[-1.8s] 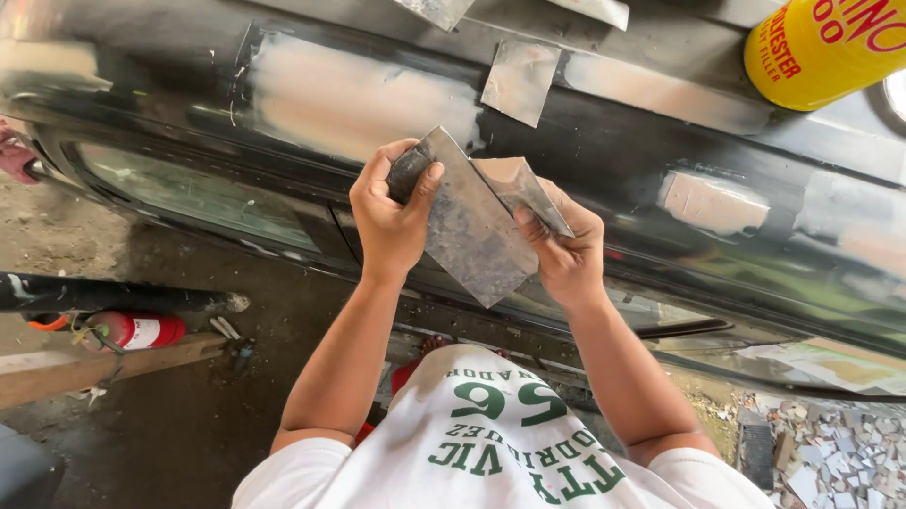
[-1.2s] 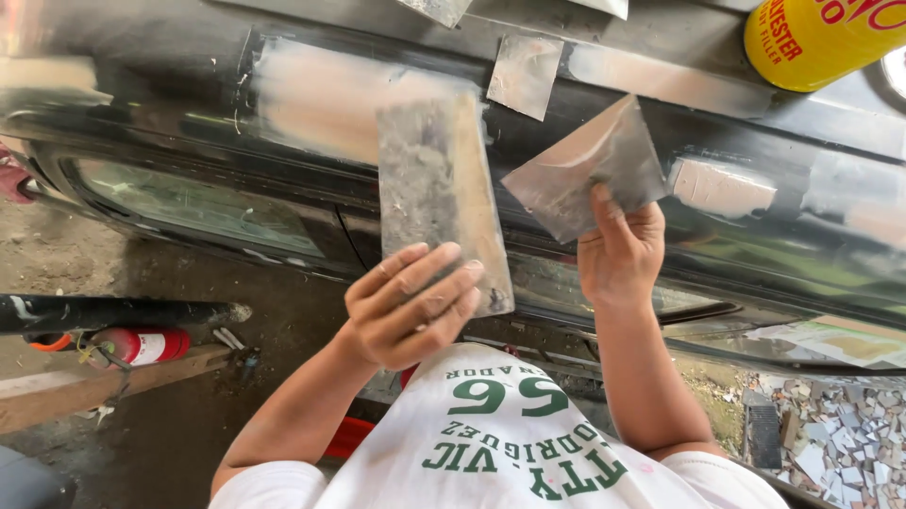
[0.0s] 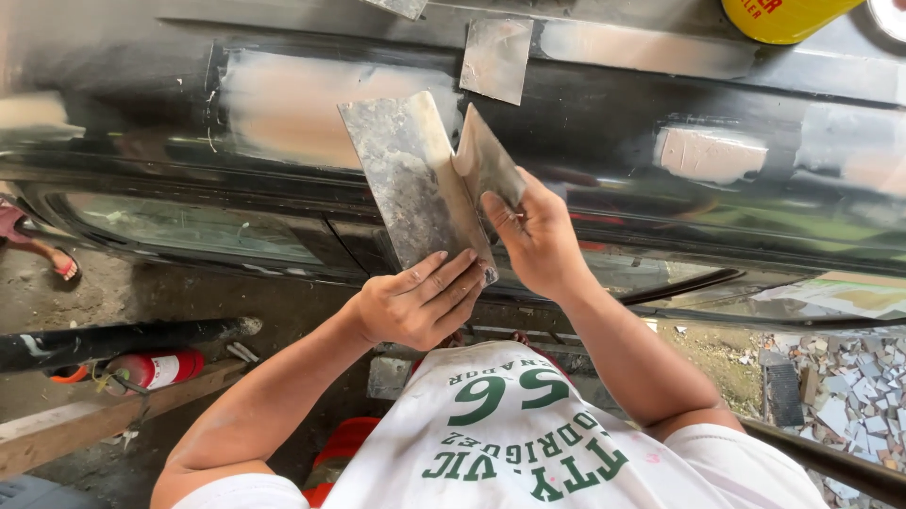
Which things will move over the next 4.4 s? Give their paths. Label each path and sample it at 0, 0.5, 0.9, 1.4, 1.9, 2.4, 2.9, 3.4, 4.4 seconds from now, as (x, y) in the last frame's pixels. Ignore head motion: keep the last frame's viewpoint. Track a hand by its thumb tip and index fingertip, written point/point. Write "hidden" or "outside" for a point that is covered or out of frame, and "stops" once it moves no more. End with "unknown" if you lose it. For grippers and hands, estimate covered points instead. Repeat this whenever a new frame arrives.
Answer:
large rectangular metal spreader: (413, 184) (392, 114) (523, 126) (748, 159) (710, 137) (691, 181) (695, 147) (696, 197) (700, 158)
small square metal spreader: (488, 163) (515, 138) (467, 94) stops
left hand: (473, 296)/(479, 283) (448, 236)/(445, 240) (502, 225)/(502, 235) (685, 178)/(680, 196) (651, 142)/(679, 125) (647, 180)/(663, 165) (642, 155)/(656, 140) (653, 192)/(676, 175) (645, 169)/(664, 146)
right hand: (492, 190)/(477, 174) (530, 133)/(519, 126) (609, 83)/(655, 3) (784, 153)/(785, 131) (759, 159)/(736, 135) (744, 215)/(723, 170) (758, 176)/(729, 147) (748, 229)/(728, 181) (740, 192)/(732, 149)

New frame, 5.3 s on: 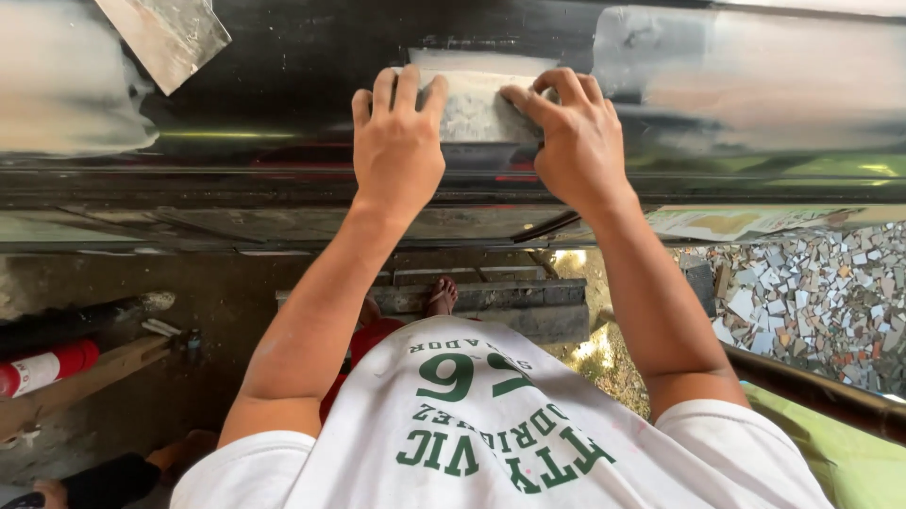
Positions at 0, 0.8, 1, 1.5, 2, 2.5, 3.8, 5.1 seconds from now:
large rectangular metal spreader: (478, 107) (479, 90) (478, 92) (484, 170) (490, 83) (481, 133) outside outside
small square metal spreader: (164, 37) (164, 37) (164, 37) (164, 37) (164, 37) (164, 37) (130, 27) (117, 86)
left hand: (413, 123)/(435, 87) (421, 98)/(442, 74) (415, 108)/(439, 77) (423, 185)/(448, 148) (424, 100)/(444, 65) (421, 155)/(443, 109) (70, 295)/(80, 258) (59, 216)/(88, 194)
right hand: (554, 131)/(509, 89) (564, 120)/(516, 80) (560, 124)/(511, 84) (548, 207)/(512, 157) (560, 103)/(521, 67) (564, 154)/(518, 113) (184, 42)/outside (155, 62)/outside

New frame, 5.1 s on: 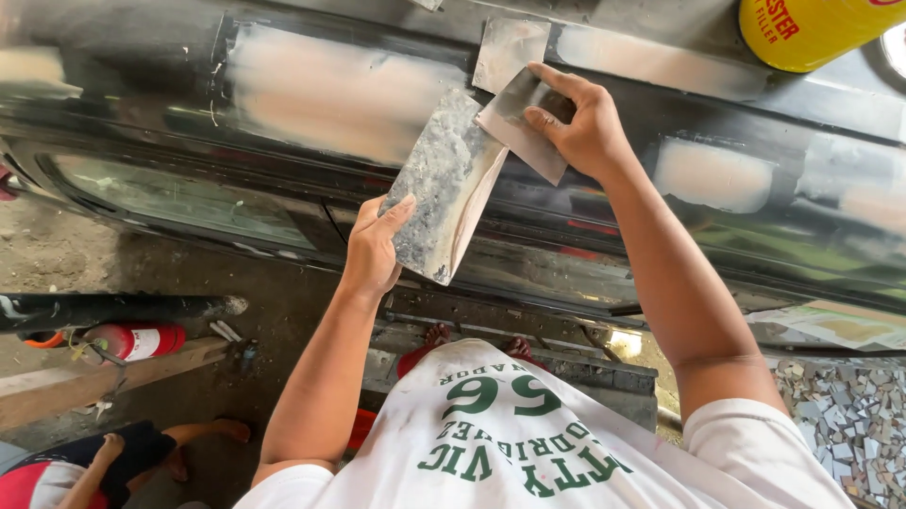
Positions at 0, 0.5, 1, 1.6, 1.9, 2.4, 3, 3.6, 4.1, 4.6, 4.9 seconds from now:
large rectangular metal spreader: (443, 187) (434, 182) (424, 142) (413, 140) outside outside outside stops
small square metal spreader: (528, 124) (545, 124) (461, 215) (464, 180) (544, 246) (621, 278) (702, 201) (739, 183) (708, 211) (690, 203) (690, 84)
small square metal spreader: (510, 54) (510, 54) (510, 54) (510, 54) (510, 54) (510, 54) (522, 44) (655, 153) (666, 187) (651, 213) (555, 267)
left hand: (405, 204)/(404, 193) (395, 198)/(392, 188) (396, 158)/(387, 159) (377, 161)/(391, 160) outside outside (511, 53)/(471, 19) (613, 178)/(615, 143) (610, 212)/(598, 166) (632, 255)/(639, 200) (546, 276)/(551, 255)
right hand: (527, 113)/(531, 66) (541, 115)/(541, 68) (459, 211)/(449, 158) (466, 168)/(464, 138) (551, 240)/(556, 199) (624, 268)/(625, 232) (705, 207)/(709, 188) (732, 221)/(689, 207) (718, 230)/(698, 201) (670, 214)/(658, 211) (685, 117)/(681, 73)

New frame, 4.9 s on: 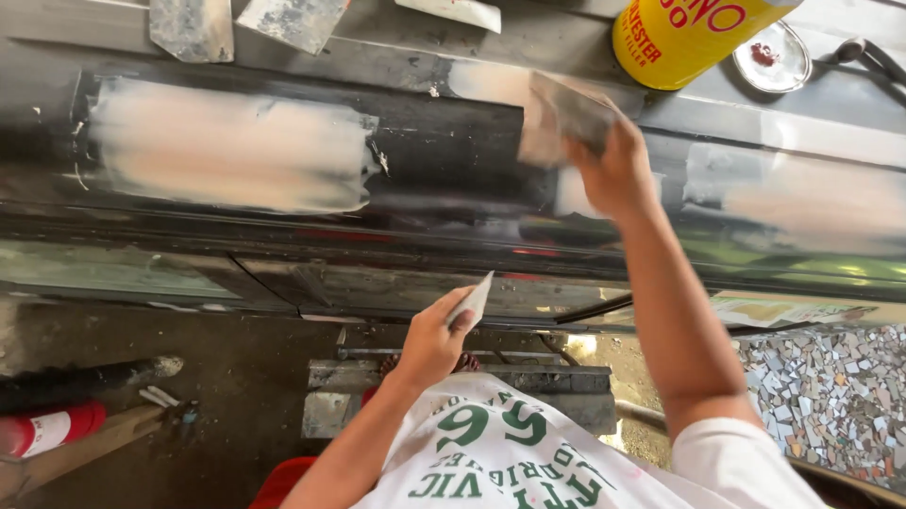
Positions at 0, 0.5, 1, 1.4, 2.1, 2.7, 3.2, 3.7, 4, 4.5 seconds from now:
small square metal spreader: (563, 120) (467, 73) (492, 80) (531, 89) (596, 98) (644, 82) (621, 94) (611, 100) (636, 97) (508, 67)
small square metal spreader: (471, 303) (363, 303) (381, 290) (406, 264) (456, 186) (452, 172) (446, 177) (445, 174) (446, 172) (435, 169)
left hand: (469, 309)/(472, 287) (344, 296)/(369, 287) (362, 283)/(387, 281) (382, 259)/(413, 251) (437, 180)/(463, 169) (427, 171)/(444, 174) (426, 170)/(449, 182) (422, 164)/(447, 161) (422, 162)/(448, 162) (405, 160)/(440, 158)
right hand: (570, 147)/(560, 107) (506, 83)/(464, 63) (531, 95)/(495, 73) (563, 99)/(527, 86) (628, 112)/(596, 93) (652, 94)/(652, 82) (632, 97)/(632, 97) (620, 91)/(626, 93) (638, 97)/(644, 96) (490, 70)/(504, 78)

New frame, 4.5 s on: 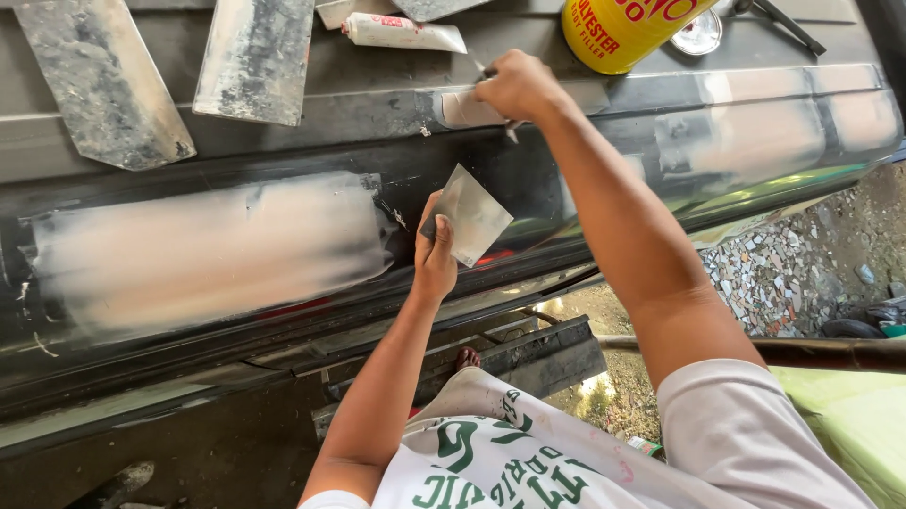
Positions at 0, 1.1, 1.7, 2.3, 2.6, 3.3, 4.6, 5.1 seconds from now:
small square metal spreader: (491, 88) (596, 84) (444, 98) (610, 76) (607, 84) (442, 97) (735, 213) (677, 100)
small square metal spreader: (467, 215) (471, 212) (464, 216) (464, 209) (465, 211) (470, 212) (669, 298) (554, 265)
left hand: (441, 217)/(464, 200) (446, 215)/(463, 199) (438, 217)/(461, 201) (432, 213)/(429, 185) (435, 216)/(435, 187) (440, 213)/(456, 188) (657, 251)/(660, 261) (535, 250)/(535, 243)
right hand: (475, 95)/(487, 99) (594, 78)/(598, 73) (416, 90)/(452, 98) (614, 69)/(620, 57) (608, 75)/(613, 67) (410, 82)/(448, 87) (753, 193)/(730, 163) (692, 112)/(706, 94)

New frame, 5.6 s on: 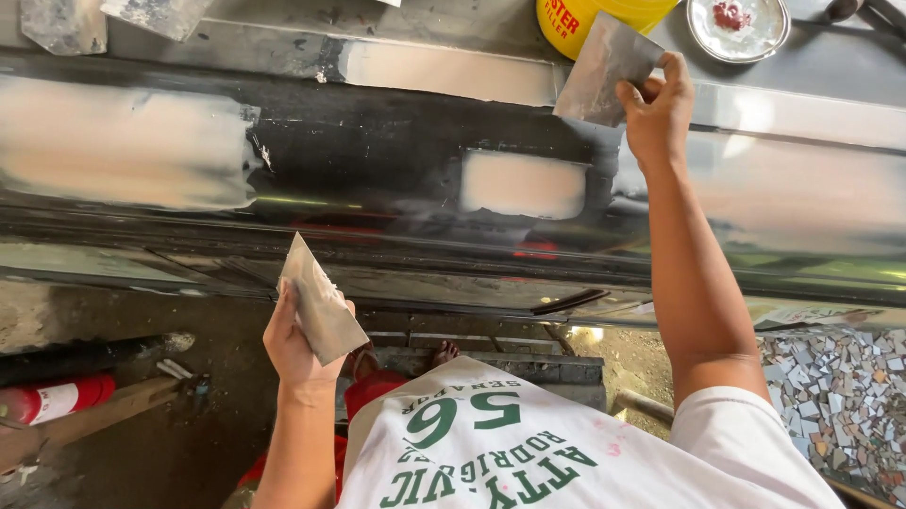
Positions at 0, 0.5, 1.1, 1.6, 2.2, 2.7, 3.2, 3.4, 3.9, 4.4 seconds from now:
small square metal spreader: (607, 71) (598, 60) (630, 49) (635, 62) (569, 71) (573, 190) (589, 52) (592, 33) (619, 11) (629, 61)
small square metal spreader: (321, 300) (294, 308) (259, 311) (296, 296) (298, 302) (375, 273) (338, 247) (275, 294) (272, 308) (279, 305)
left hand: (287, 281)/(303, 293) (261, 291)/(273, 303) (225, 294)/(239, 294) (265, 276)/(279, 276) (266, 282)/(281, 276) (344, 251)/(357, 248) (299, 228)/(325, 215) (233, 280)/(260, 259) (226, 298)/(259, 281) (239, 292)/(270, 277)
right hand: (622, 83)/(645, 72) (609, 66)/(628, 42) (648, 63)/(668, 25) (640, 88)/(655, 71) (613, 95)/(575, 64) (570, 193)/(533, 172) (596, 75)/(604, 66) (602, 48)/(615, 18) (622, 32)/(625, 16) (621, 86)/(627, 70)

